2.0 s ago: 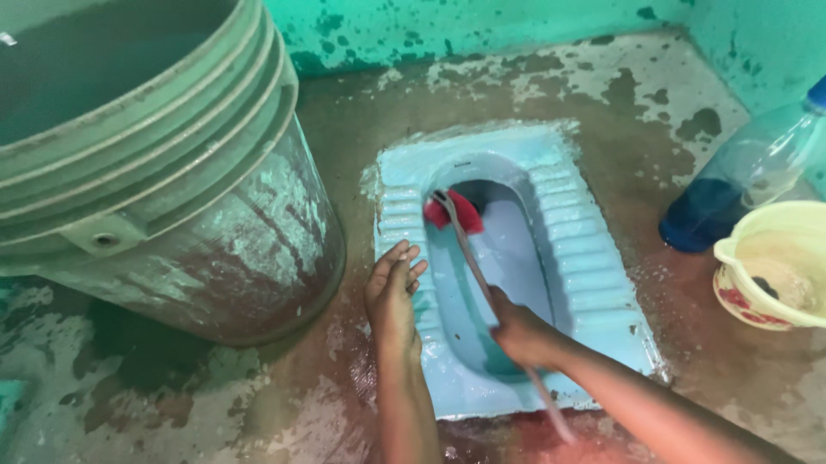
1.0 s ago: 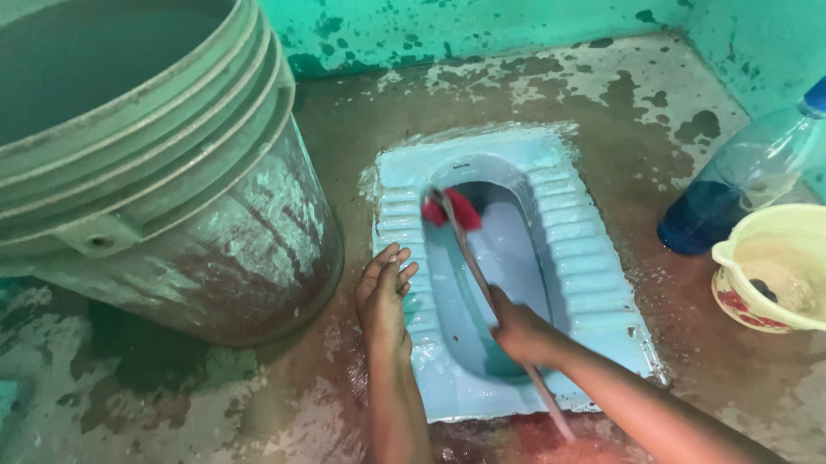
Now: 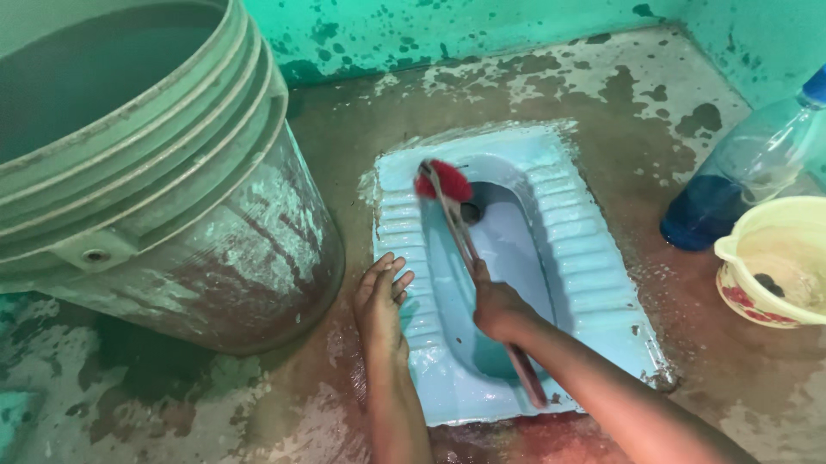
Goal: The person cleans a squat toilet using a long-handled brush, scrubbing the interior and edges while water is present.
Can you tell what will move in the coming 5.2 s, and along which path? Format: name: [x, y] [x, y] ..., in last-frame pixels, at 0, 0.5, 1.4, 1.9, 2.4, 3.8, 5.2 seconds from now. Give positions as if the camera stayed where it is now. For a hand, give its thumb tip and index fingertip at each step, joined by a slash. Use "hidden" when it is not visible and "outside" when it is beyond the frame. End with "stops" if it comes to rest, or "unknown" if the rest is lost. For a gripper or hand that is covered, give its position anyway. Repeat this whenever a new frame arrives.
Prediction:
long-handled toilet brush with red bristles: [474, 258] [472, 263] [472, 278] [472, 259] [466, 257] [477, 273] [575, 261]
left hand: [388, 267]/[391, 254] [394, 266]/[397, 253] [418, 264]/[416, 254] [449, 262]/[442, 257] [472, 264]/[484, 268] [499, 280]/[496, 304] [559, 308]/[548, 262]
right hand: [490, 312]/[487, 261] [478, 312]/[480, 274] [477, 316]/[477, 286] [469, 301]/[473, 270] [458, 311]/[461, 308] [484, 318]/[482, 299] [640, 262]/[627, 273]

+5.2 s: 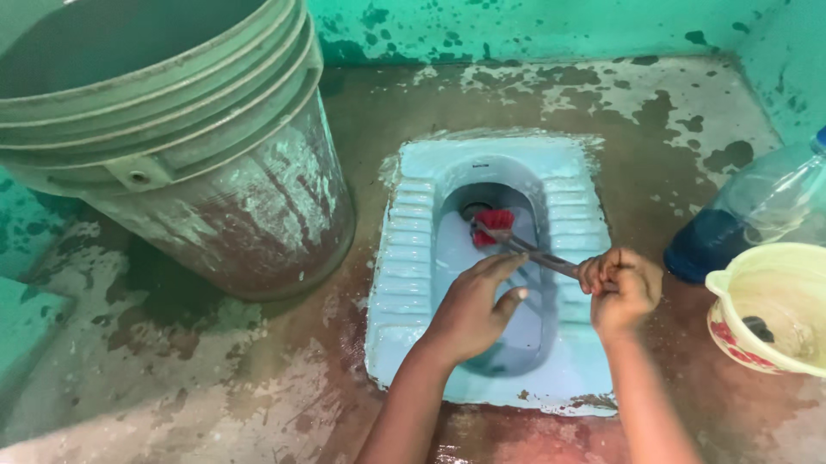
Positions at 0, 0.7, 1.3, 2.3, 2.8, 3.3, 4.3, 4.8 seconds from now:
long-handled toilet brush with red bristles: [552, 263] [568, 330] [580, 317] [564, 317] [528, 299] [498, 285] [499, 266] [503, 269]
left hand: [526, 300]/[525, 258] [556, 360]/[555, 280] [640, 398]/[617, 322] [613, 375]/[597, 334] [561, 334]/[558, 317] [531, 319]/[527, 309] [523, 293]/[518, 286] [542, 306]/[533, 297]
right hand: [610, 272]/[597, 281] [648, 352]/[643, 355] [671, 337]/[673, 345] [646, 348]/[628, 349] [602, 351]/[591, 349] [554, 342]/[545, 339] [525, 290]/[523, 298] [568, 309]/[557, 308]

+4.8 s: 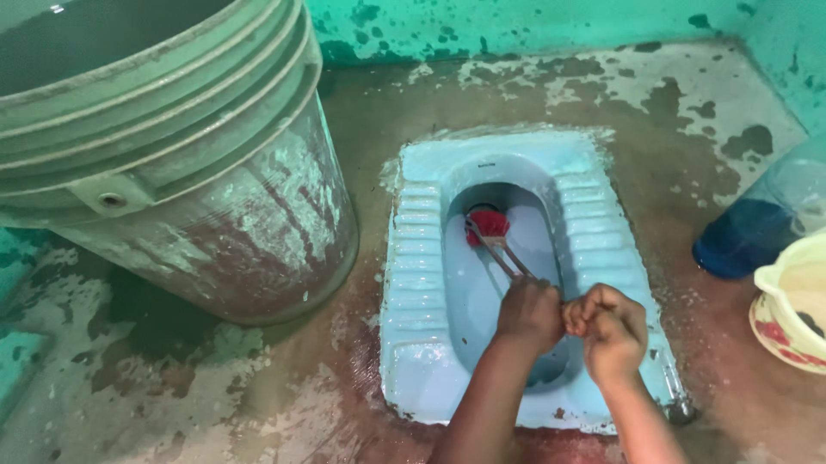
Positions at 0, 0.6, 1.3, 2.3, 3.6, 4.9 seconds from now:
long-handled toilet brush with red bristles: [525, 277] [531, 283] [541, 304] [520, 294] [505, 290] [542, 304]
left hand: [570, 315]/[558, 305] [575, 323]/[563, 316] [587, 345]/[567, 324] [539, 314]/[529, 305] [518, 298]/[515, 297] [575, 321]/[559, 316]
right hand: [605, 321]/[593, 319] [617, 335]/[607, 334] [662, 356]/[646, 349] [654, 314]/[651, 323] [674, 303]/[666, 314] [615, 421]/[576, 360]

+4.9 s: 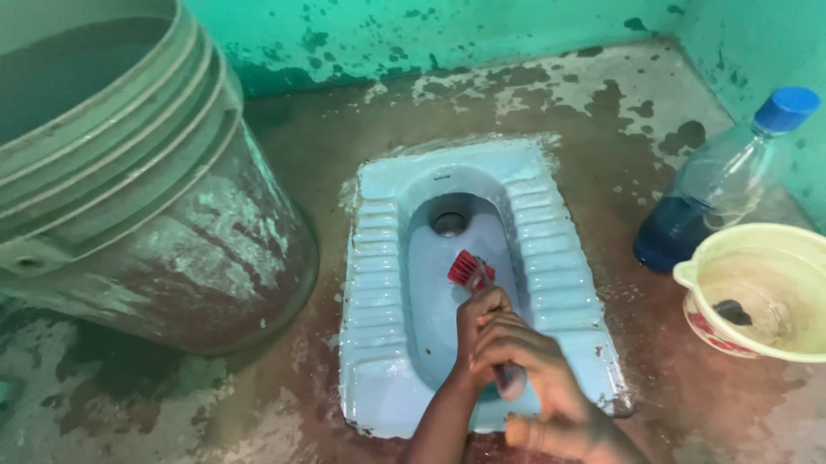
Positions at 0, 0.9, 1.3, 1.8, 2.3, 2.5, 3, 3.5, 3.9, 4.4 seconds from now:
long-handled toilet brush with red bristles: [488, 309] [496, 322] [481, 301] [475, 290] [473, 270] [480, 287] [495, 292] [468, 259] [485, 316] [470, 292]
left hand: [519, 324]/[505, 319] [455, 324]/[454, 280] [445, 313]/[444, 278] [443, 316]/[441, 287] [450, 296]/[445, 284] [471, 284]/[487, 295] [502, 307]/[509, 308] [429, 272]/[436, 262] [380, 265]/[386, 256] [370, 265]/[382, 255]
right hand: [512, 428]/[492, 369] [527, 318]/[534, 343] [494, 349]/[505, 362] [476, 357]/[481, 361] [485, 332]/[482, 329] [509, 361]/[479, 348] [516, 336]/[513, 321] [469, 283]/[468, 283] [563, 381]/[517, 326] [504, 343]/[484, 298]

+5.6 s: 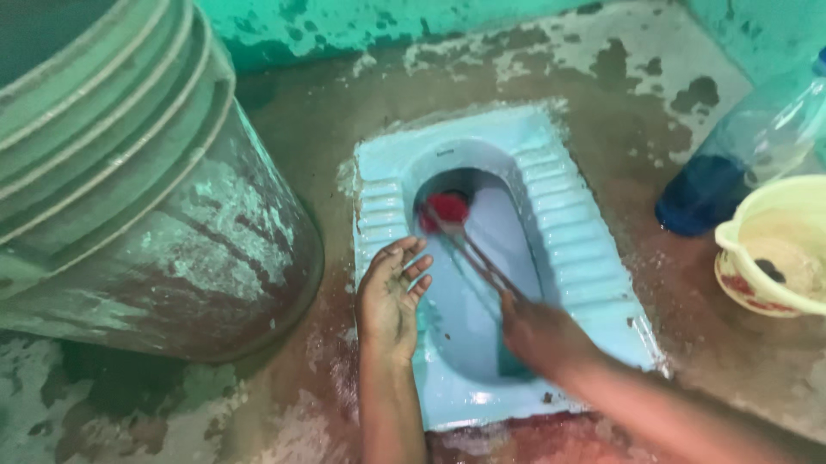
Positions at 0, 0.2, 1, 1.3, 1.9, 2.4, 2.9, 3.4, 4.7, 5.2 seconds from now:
long-handled toilet brush with red bristles: [494, 277] [531, 328] [562, 306] [569, 331] [615, 312] [605, 311] [650, 324] [647, 319] [667, 347] [630, 317]
left hand: [395, 257]/[410, 245] [403, 257]/[417, 246] [576, 312]/[564, 299] [608, 334]/[587, 324] [626, 315]/[613, 310] [615, 305]/[600, 310] [658, 332]/[646, 319] [652, 324]/[634, 320] [660, 349]/[642, 334] [626, 322]/[606, 312]
right hand: [527, 322]/[510, 303] [581, 387]/[553, 340] [686, 365]/[626, 337] [663, 405]/[661, 389] [771, 287]/[761, 305] [778, 300]/[765, 315] outside outside outside [814, 294]/outside

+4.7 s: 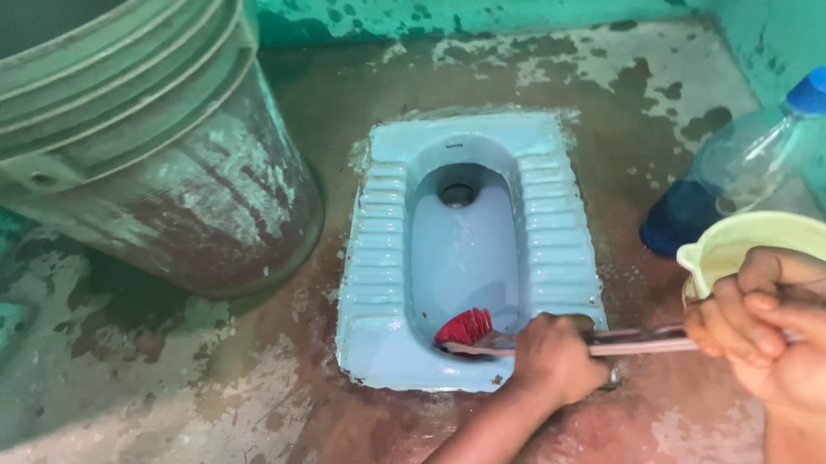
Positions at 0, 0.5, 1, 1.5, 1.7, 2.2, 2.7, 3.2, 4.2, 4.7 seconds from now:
long-handled toilet brush with red bristles: [594, 344] [569, 315] [580, 316] [538, 307] [544, 302] [555, 321] [536, 329] [492, 304] [489, 291] [488, 282]
left hand: [595, 350]/[585, 336] [570, 321]/[556, 312] [591, 328]/[572, 319] [536, 312]/[524, 301] [539, 314]/[528, 297] [551, 337]/[534, 312] [588, 354]/[589, 335] [545, 307]/[538, 299] [542, 303]/[543, 296] [556, 312]/[546, 301]
right hand: [763, 292]/[763, 312] [718, 309]/[729, 326] [762, 305]/[768, 325] [640, 355]/[651, 355] [655, 329]/[664, 331] [706, 314]/[717, 327] [580, 350]/[604, 355] [489, 326]/[513, 318] [486, 322]/[505, 317] [495, 311]/[498, 298]

